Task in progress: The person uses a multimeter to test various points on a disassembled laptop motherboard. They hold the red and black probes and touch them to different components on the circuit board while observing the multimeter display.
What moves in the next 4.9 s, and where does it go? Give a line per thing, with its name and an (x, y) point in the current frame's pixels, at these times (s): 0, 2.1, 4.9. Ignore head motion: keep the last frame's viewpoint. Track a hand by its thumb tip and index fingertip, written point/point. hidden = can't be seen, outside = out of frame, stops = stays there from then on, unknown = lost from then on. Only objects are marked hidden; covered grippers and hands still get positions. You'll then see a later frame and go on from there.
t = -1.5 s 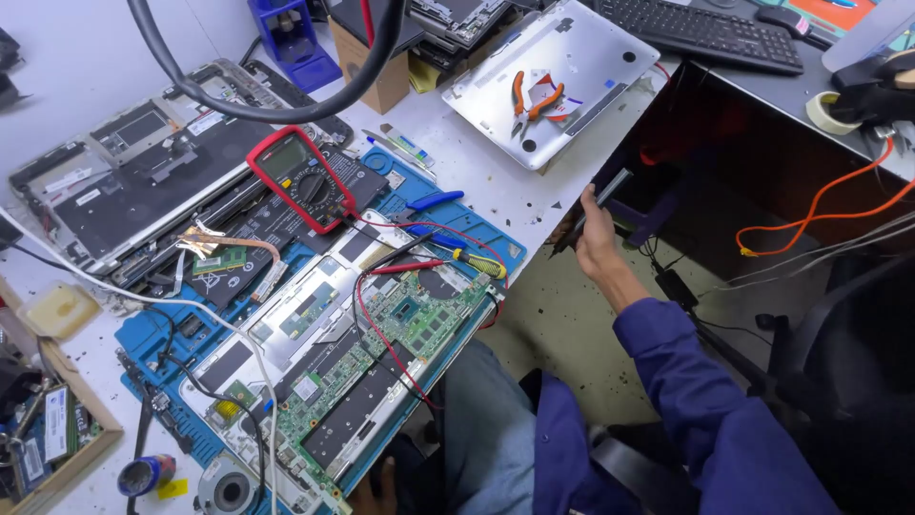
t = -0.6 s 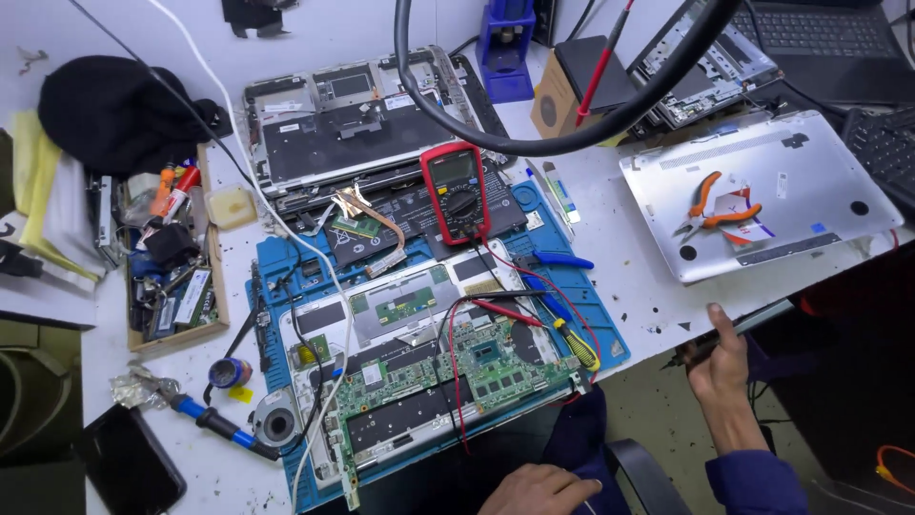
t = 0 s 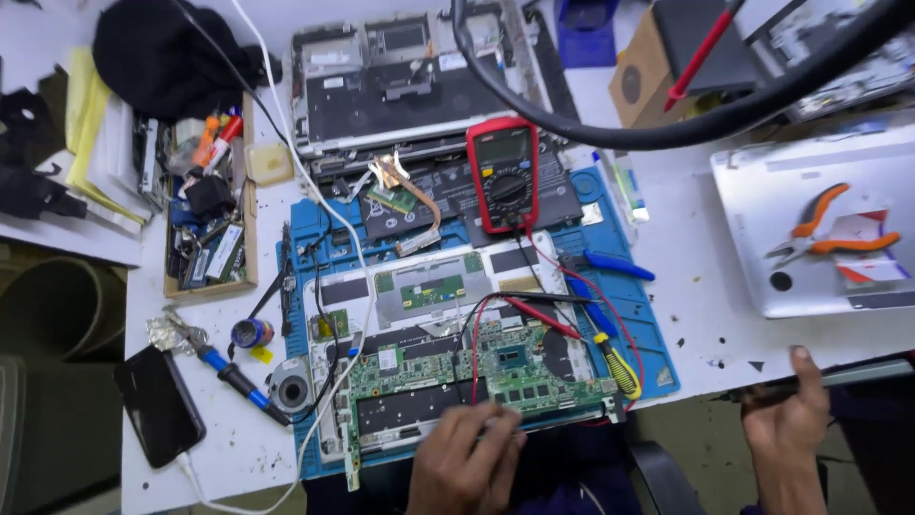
gray pen-style screwdriver: (833, 376) (676, 275) (676, 275)
red multimeter probe: (540, 316) (499, 512) hidden
left hand: (525, 434)/(517, 416) outside unknown
right hand: (790, 350)/(785, 340) outside (520, 169)/(519, 129)

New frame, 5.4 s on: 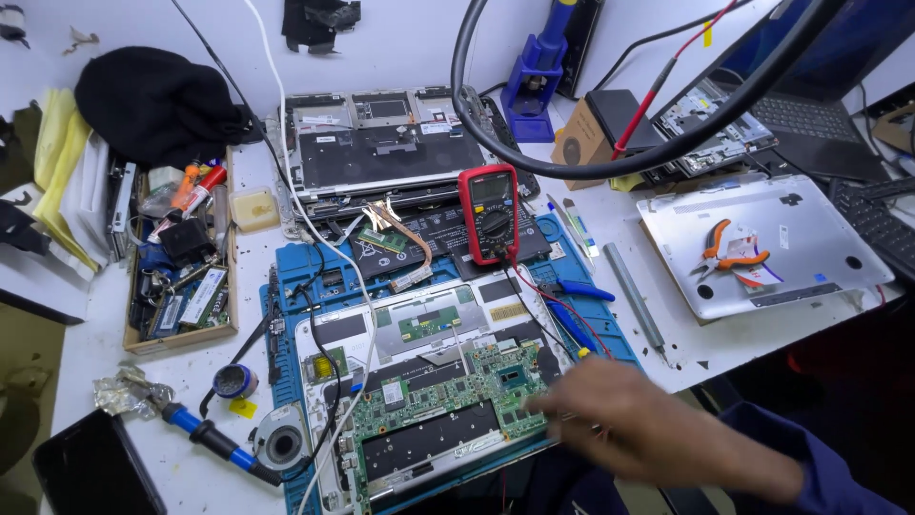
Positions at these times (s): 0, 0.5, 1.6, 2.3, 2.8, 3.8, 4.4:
red multimeter probe: hidden outside (527, 479) (500, 473) (498, 477) outside (522, 514)
black multimeter probe: hidden outside (428, 461) (499, 493) (509, 508) outside hidden
right hand: (554, 428)/(529, 409) outside (538, 482)/(518, 471) (531, 466)/(528, 458) (532, 477)/(532, 468) outside (546, 504)/(539, 481)

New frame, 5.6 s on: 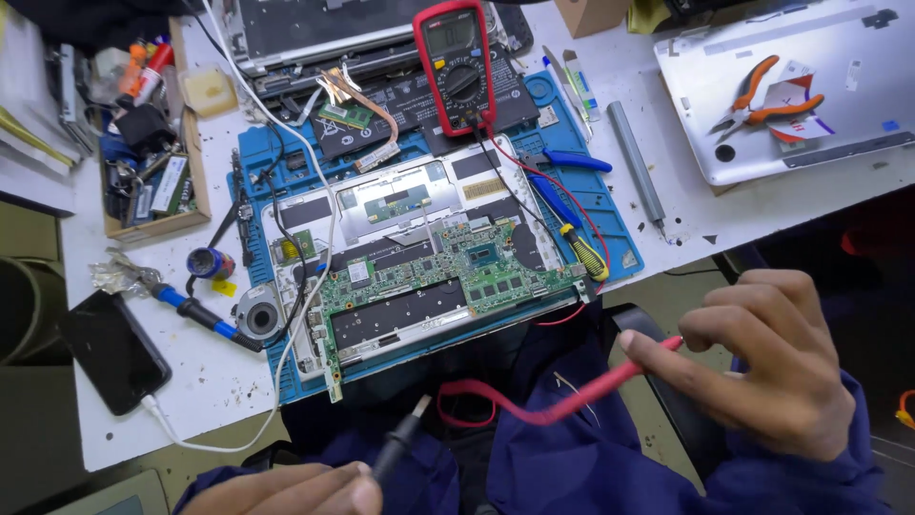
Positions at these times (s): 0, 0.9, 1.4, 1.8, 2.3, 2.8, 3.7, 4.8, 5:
red multimeter probe: (622, 373) (588, 221) (580, 221) (590, 222) (588, 223) (590, 217) (532, 238) (492, 243) (488, 246)
black multimeter probe: (392, 451) (419, 332) (409, 294) (427, 310) (429, 319) (438, 323) (443, 300) (465, 331) (463, 329)
left hand: (377, 506)/(390, 475) (432, 335)/(436, 316) (426, 279)/(430, 270) (444, 293)/(447, 291) (435, 302)/(450, 303) (452, 305)/(451, 308) (447, 304)/(452, 309) (468, 330)/(474, 309) (466, 329)/(472, 307)
right hand: (634, 333)/(625, 337) (559, 238)/(561, 225) (554, 236)/(552, 227) (564, 237)/(563, 226) (561, 238)/(561, 227) (565, 231)/(567, 219) (504, 249)/(502, 243) (467, 252)/(468, 250) (463, 255)/(463, 251)

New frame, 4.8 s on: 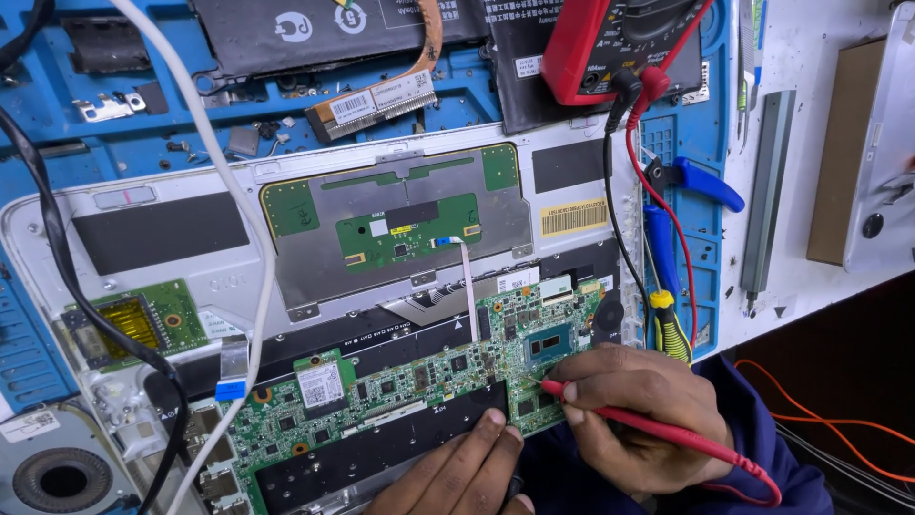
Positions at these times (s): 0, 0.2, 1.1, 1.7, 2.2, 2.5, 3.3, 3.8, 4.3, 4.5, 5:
left hand: (521, 488)/(520, 430) (521, 489)/(519, 430) (524, 487)/(528, 449) (531, 490)/(521, 480) (534, 493)/(525, 480) (534, 494)/(523, 486) (542, 492)/(519, 496) (541, 496)/(520, 496) stops

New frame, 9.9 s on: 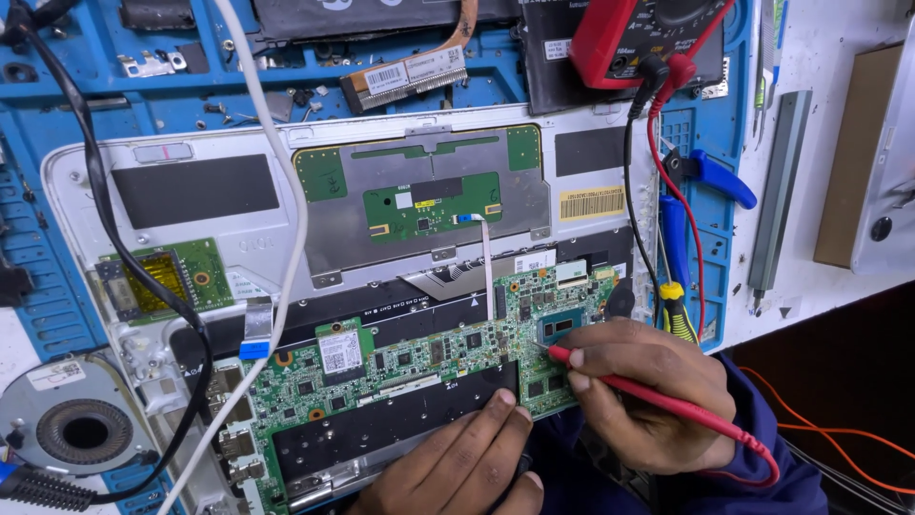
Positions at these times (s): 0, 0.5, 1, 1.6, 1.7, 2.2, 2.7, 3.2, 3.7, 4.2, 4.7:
red multimeter probe: (646, 393) (637, 397) (644, 391) (643, 398) (648, 395) (640, 399) (637, 404) (639, 403) (817, 505) (803, 503) (803, 487)
black multimeter probe: (523, 465) (522, 464) (523, 464) (524, 464) (525, 463) (524, 464) (525, 465) (525, 465) outside outside outside
left hand: (547, 478)/(523, 471) (547, 479)/(522, 470) (547, 477)/(522, 470) (548, 477)/(523, 471) (549, 477)/(525, 472) (548, 477)/(524, 471) (550, 479)/(523, 472) (549, 477)/(525, 473) outside outside outside
right hand: (575, 373)/(574, 365) (569, 376)/(569, 364) (577, 372)/(576, 362) (574, 374)/(574, 365) (575, 373)/(575, 364) (571, 375)/(573, 369) (569, 374)/(571, 372) (568, 381)/(568, 374) (739, 480)/(758, 462) (777, 465)/(782, 453) (780, 453)/(773, 453)

